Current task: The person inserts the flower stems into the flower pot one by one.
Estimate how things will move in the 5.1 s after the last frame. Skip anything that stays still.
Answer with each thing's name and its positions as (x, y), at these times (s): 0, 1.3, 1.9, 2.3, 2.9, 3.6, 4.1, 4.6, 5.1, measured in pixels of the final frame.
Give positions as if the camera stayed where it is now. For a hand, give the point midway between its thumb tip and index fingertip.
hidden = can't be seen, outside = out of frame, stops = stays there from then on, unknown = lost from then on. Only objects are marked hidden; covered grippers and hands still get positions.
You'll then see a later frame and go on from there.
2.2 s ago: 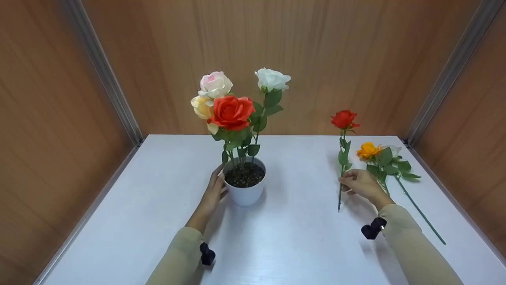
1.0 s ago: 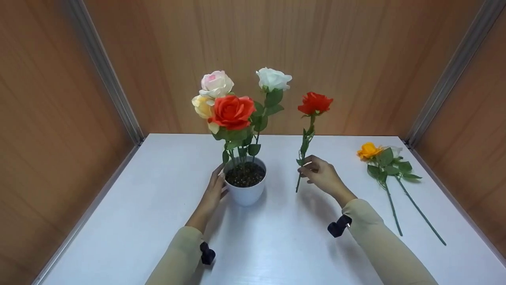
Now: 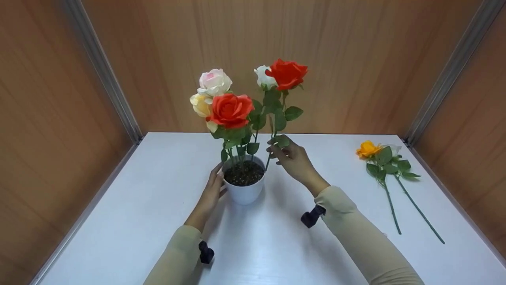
red rose with stem: (278, 115) (255, 128) (254, 132) stops
right hand: (266, 146) (249, 155) (247, 162) stops

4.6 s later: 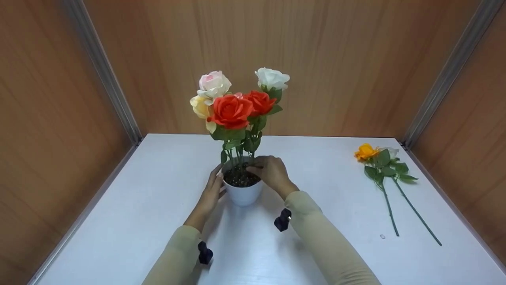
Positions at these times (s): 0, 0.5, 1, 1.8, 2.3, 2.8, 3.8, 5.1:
orange rose with stem: (379, 179) (379, 179) (379, 179) (379, 179) (379, 179) (381, 180) (371, 178) (342, 150)
right hand: (244, 167) (247, 165) (255, 167) (316, 176) (354, 189) (383, 200) (371, 208) (329, 190)

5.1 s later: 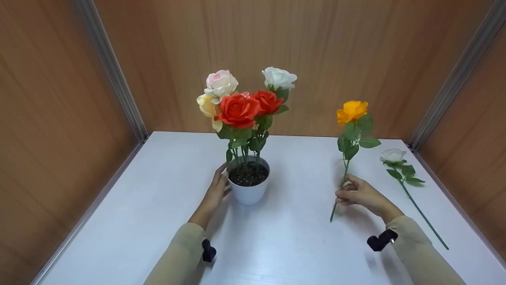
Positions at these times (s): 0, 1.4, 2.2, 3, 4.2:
orange rose with stem: (349, 151) (311, 125) (271, 128) (244, 127) (247, 126)
right hand: (334, 191) (274, 157) (251, 163) (240, 161) (237, 168)

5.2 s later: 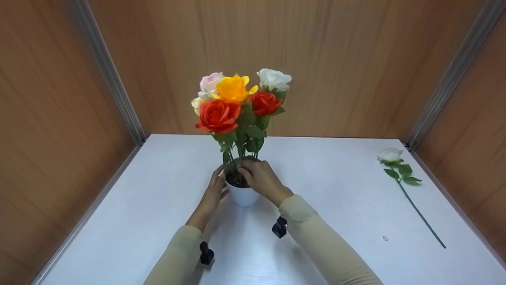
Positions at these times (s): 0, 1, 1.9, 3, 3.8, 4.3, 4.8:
right hand: (235, 171) (232, 172) (259, 173) (337, 183) (402, 197) (414, 208) (407, 211)

